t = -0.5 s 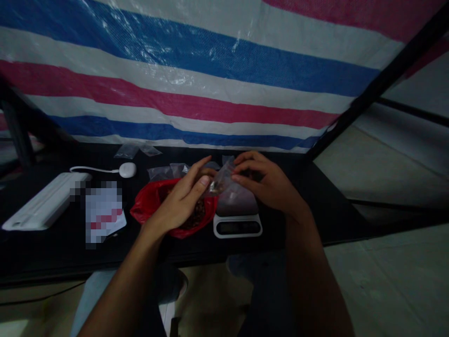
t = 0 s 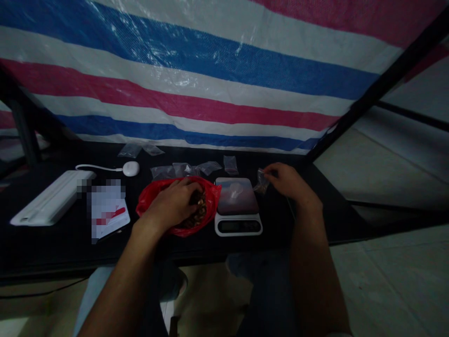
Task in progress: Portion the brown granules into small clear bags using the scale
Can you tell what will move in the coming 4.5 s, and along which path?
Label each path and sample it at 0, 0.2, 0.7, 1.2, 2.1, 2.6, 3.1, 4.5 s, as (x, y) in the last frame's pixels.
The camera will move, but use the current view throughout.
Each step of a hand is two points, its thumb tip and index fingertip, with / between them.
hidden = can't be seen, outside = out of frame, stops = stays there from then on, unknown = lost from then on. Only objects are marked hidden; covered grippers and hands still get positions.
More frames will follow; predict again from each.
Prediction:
left hand: (196, 203)/(203, 194) (196, 197)/(202, 195) (189, 191)/(196, 192) (240, 187)/(245, 193) (191, 206)/(198, 199) (188, 199)/(195, 194) (177, 205)/(185, 203) (184, 198)/(192, 199)
right hand: (266, 173)/(261, 173) (271, 173)/(264, 172) (262, 167)/(258, 159) (263, 167)/(258, 159) (228, 194)/(225, 193) (234, 183)/(229, 182) (187, 209)/(181, 203) (239, 184)/(230, 179)

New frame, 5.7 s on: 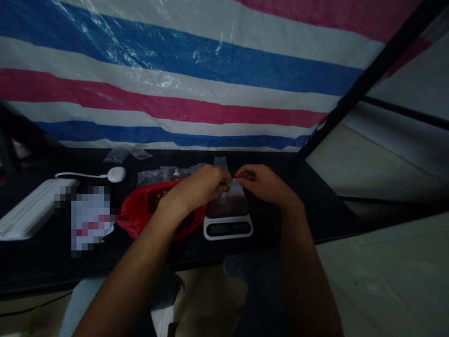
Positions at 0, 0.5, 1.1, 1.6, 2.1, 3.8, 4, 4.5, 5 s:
small clear zip bag: (220, 163) (220, 163) (220, 163) (220, 163) (220, 163) hidden hidden (216, 148) (194, 196)
left hand: (227, 186)/(231, 190) (224, 188)/(236, 184) (228, 185)/(239, 183) (205, 187)/(212, 187) (184, 201)/(191, 205) (214, 168)/(227, 173) (213, 170)/(223, 174) (224, 156)/(222, 143) (205, 209)/(205, 185)
right hand: (236, 180)/(234, 181) (235, 187)/(233, 187) (237, 181)/(233, 182) (243, 182)/(235, 180) (253, 188)/(245, 188) (243, 182)/(236, 178) (243, 181)/(237, 178) (231, 198)/(227, 183) (225, 195)/(223, 187)

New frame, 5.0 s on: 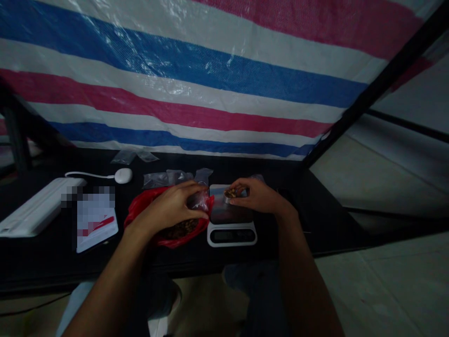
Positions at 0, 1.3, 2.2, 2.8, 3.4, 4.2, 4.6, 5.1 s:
small clear zip bag: (199, 200) (205, 198) (211, 194) (240, 161) (234, 175) stops
small clear plastic cup: (231, 196) (219, 192) (223, 197) stops
left hand: (209, 215)/(209, 190) (219, 210)/(215, 179) (219, 204)/(208, 168) (196, 196)/(193, 194) (182, 212)/(189, 208) (174, 220)/(184, 207) (174, 213)/(185, 212) (180, 209)/(191, 209)
right hand: (229, 201)/(228, 193) (216, 196)/(210, 187) (225, 201)/(221, 182) (257, 162)/(255, 162) (243, 166)/(241, 162) (184, 211)/(179, 212) (189, 210)/(183, 216) (228, 191)/(221, 192)

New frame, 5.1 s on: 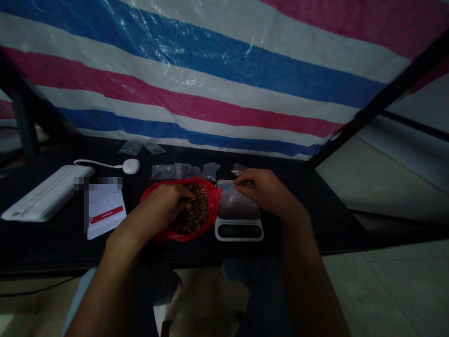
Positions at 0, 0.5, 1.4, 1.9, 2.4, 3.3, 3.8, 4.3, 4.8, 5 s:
left hand: (189, 201)/(198, 202) (208, 192)/(218, 191) (238, 192)/(243, 192) (241, 191)/(248, 189) (192, 206)/(199, 203) unknown
right hand: (238, 186)/(230, 187) (241, 177)/(235, 174) (250, 178)/(245, 178) (253, 188)/(249, 188) (263, 195)/(257, 196) (198, 205)/(192, 206) (194, 202)/(188, 206) (232, 182)/(227, 180) (234, 186)/(231, 190) (241, 177)/(237, 178)

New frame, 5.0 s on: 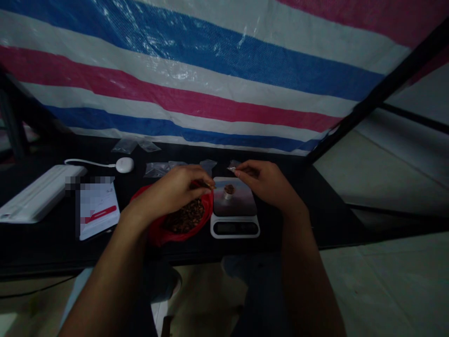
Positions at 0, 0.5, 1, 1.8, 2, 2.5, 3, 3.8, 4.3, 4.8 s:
left hand: (210, 189)/(215, 189) (231, 189)/(239, 192) (231, 191)/(244, 187) (231, 188)/(246, 182) (228, 189)/(244, 182) (228, 186)/(246, 178) (227, 181)/(243, 173) (229, 185)/(237, 177) (232, 186)/(242, 177) (214, 184)/(217, 176)
right hand: (236, 174)/(232, 175) (241, 184)/(239, 188) (240, 190)/(239, 193) (241, 187)/(236, 189) (238, 186)/(232, 188) (237, 186)/(229, 189) (240, 190)/(237, 194) (240, 180)/(236, 181) (252, 172)/(247, 173) (263, 177)/(264, 169)

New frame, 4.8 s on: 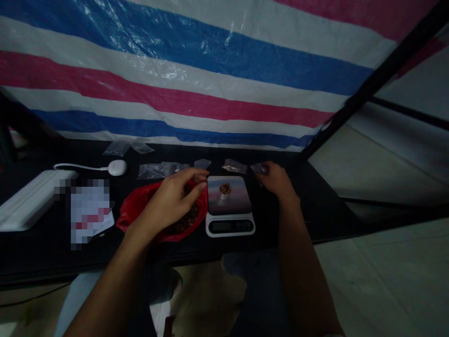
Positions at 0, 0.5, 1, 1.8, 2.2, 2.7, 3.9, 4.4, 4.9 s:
small clear zip bag: (259, 171) (208, 174) (193, 182) (207, 192) (204, 190) (211, 188) (204, 183) (212, 187) (207, 187)
small clear plastic cup: (224, 191) (224, 191) (224, 191) (225, 186) (220, 184) (219, 181) (224, 189) hidden hidden
left hand: (206, 183)/(209, 175) (218, 186)/(212, 163) (202, 186)/(202, 174) (214, 200)/(214, 188) (214, 197)/(215, 183) (220, 198)/(221, 169) (214, 183)/(212, 166) (209, 178)/(208, 180) (202, 175)/(202, 179)
right hand: (257, 174)/(258, 166) (213, 188)/(207, 168) (235, 195)/(231, 179) (223, 194)/(215, 185) (219, 191)/(206, 180) (219, 183)/(208, 173) (229, 196)/(228, 184) (224, 181)/(223, 182) (220, 183)/(220, 185)

